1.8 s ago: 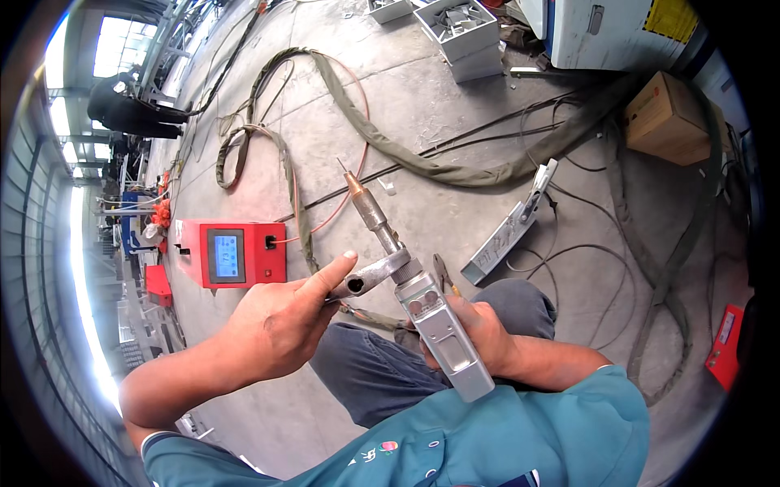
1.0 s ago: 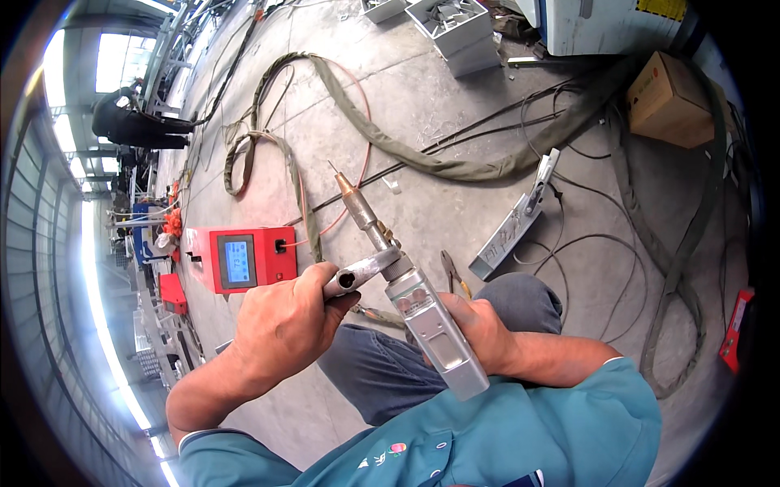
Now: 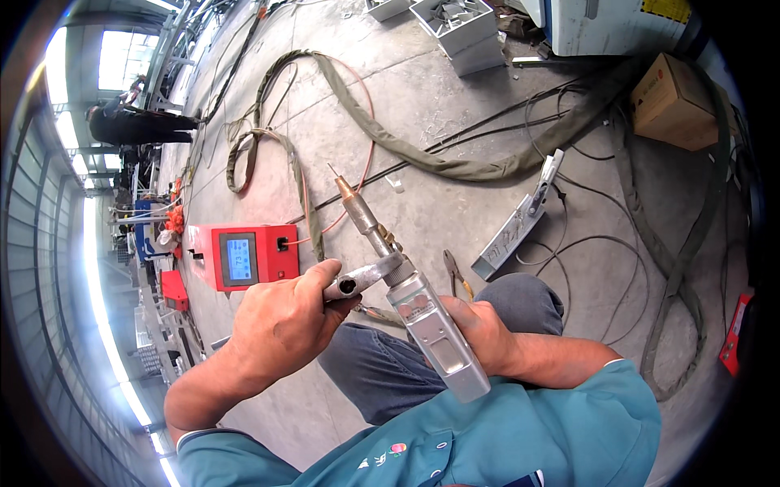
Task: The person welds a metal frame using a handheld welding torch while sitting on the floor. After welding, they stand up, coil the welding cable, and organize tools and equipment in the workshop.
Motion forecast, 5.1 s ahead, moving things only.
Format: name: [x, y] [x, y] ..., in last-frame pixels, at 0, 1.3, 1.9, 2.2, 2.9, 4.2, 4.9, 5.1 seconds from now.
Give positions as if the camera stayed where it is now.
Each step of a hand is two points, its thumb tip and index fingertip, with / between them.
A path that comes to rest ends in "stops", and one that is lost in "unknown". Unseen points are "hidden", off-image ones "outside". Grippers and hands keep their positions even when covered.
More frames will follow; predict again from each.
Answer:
silver handheld welding torch: [413, 298] [430, 326] [451, 337] [453, 340] [494, 239] [460, 271] [466, 310] [460, 305]
steel adjustable wrench: [346, 285] [351, 327] [367, 326] [371, 327] [379, 258] [396, 260] stops
left hand: [350, 302]/[332, 267] [325, 334]/[335, 313] [342, 328]/[358, 304] [347, 326]/[361, 302] [374, 273]/[372, 265] [446, 335]/[440, 278] [431, 353]/[447, 306] [425, 350]/[443, 307]
right hand: [426, 349]/[418, 298] [445, 365]/[437, 327] [459, 366]/[455, 337] [458, 370]/[451, 337] [453, 287]/[476, 246] [463, 249]/[458, 238] [480, 290]/[484, 281] [475, 290]/[476, 278]

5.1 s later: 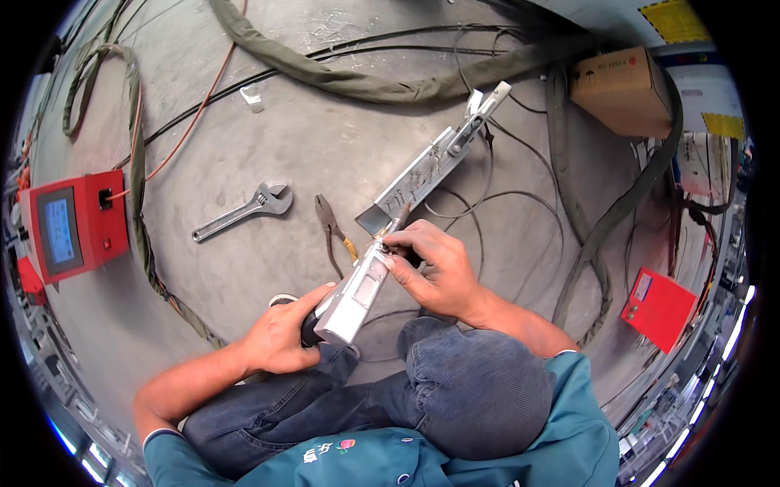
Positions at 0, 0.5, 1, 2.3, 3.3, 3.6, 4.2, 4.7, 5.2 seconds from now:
silver handheld welding torch: [362, 282] [361, 271] [360, 275] [362, 273] [363, 275] [362, 276] [363, 274] [360, 266] [360, 267]
left hand: [314, 350]/[330, 283] [312, 341]/[324, 276] [316, 341]/[327, 276] [316, 341]/[328, 278] [319, 341]/[331, 277] [318, 343]/[329, 279] [328, 334]/[336, 275] [332, 319]/[339, 268] [355, 306]/[346, 261]
right hand: [389, 260]/[389, 241] [386, 248]/[386, 229] [384, 243]/[385, 230] [393, 248]/[394, 238] [384, 242]/[386, 234] [383, 242]/[385, 235] [388, 247]/[386, 234] [387, 238]/[386, 227] [386, 240]/[385, 229]

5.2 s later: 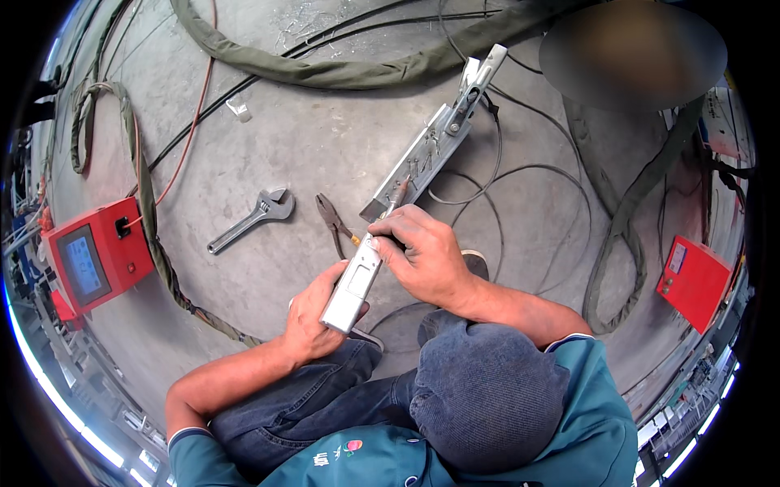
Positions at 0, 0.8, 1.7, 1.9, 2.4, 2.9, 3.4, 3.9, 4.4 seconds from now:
silver handheld welding torch: [360, 270] [360, 270] [356, 275] [353, 286] [348, 274] [353, 265] [352, 262] [351, 266] [347, 272]
right hand: [380, 242]/[379, 229] [382, 242]/[378, 227] [376, 248]/[373, 234] [373, 257]/[370, 242] [374, 252]/[369, 234] [380, 241]/[375, 226] [381, 238]/[377, 225] [379, 244]/[374, 229] [374, 248]/[369, 233]

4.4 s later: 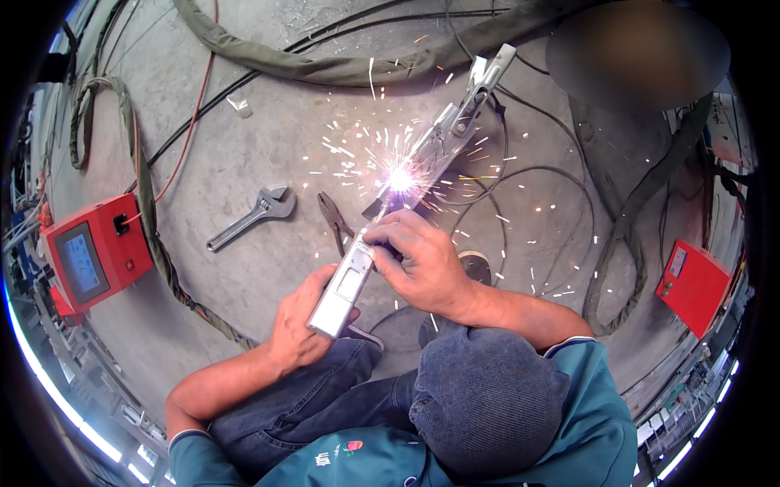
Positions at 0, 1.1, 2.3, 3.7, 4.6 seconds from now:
silver handheld welding torch: [350, 274] [349, 258] [343, 266] stops
right hand: [378, 250]/[373, 235] [435, 300]/[442, 295] stops

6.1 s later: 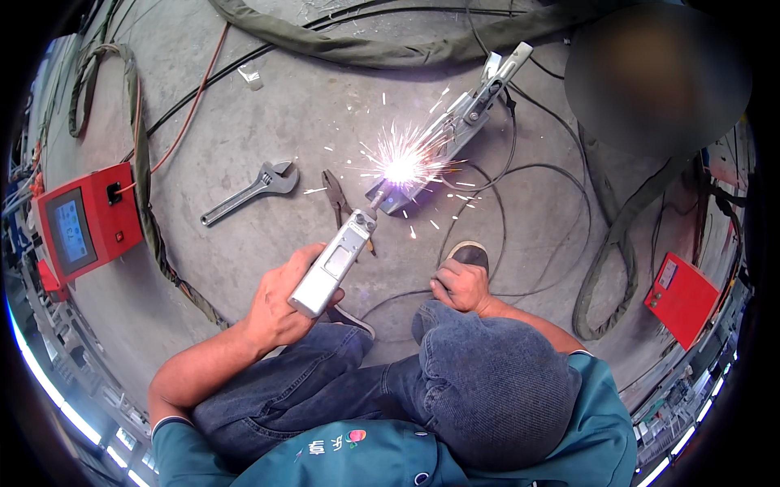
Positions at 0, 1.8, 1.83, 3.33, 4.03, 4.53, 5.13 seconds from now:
silver handheld welding torch: [341, 253] [311, 225] [309, 223] hidden hidden hidden hidden
left hand: [340, 295]/[327, 249] [315, 271]/[296, 226] [314, 269]/[294, 224] unknown
right hand: [433, 282]/[438, 281] [438, 274]/[433, 267] [441, 272]/[434, 262] unknown

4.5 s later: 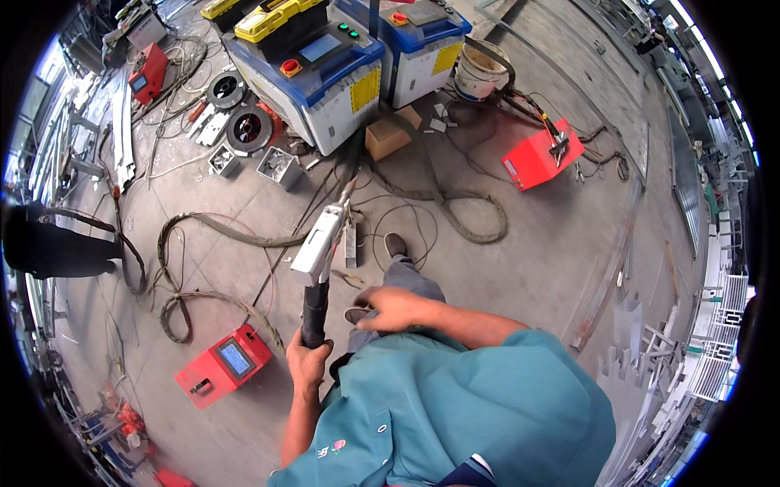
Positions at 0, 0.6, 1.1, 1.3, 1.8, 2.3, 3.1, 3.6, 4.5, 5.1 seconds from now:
silver handheld welding torch: [319, 250] [360, 260] [356, 257] [343, 255] [270, 230] [152, 334] [71, 307] [41, 222] [58, 141] [74, 140]
olive-green sleeved welding cable: [274, 241] [274, 241] [318, 232] [322, 223] [323, 181] [231, 147] [131, 99] [149, 216] [133, 202] [164, 198]
left hand: [328, 344]/[316, 335] [351, 311]/[336, 310] [348, 290]/[333, 293] [339, 290]/[324, 292] [295, 292]/[287, 295] [215, 377]/[210, 375] [104, 325]/[103, 322] [64, 252]/[65, 247] [59, 196]/[65, 189] [64, 199]/[72, 192]
right hand: [361, 324]/[359, 299] [399, 141]/[403, 135] [394, 131]/[396, 124] [392, 137]/[390, 132] [395, 146]/[388, 141] [284, 119]/[274, 102] [66, 142]/[71, 119] [64, 185]/[61, 177] [64, 192]/[65, 184] [84, 205]/[87, 196]

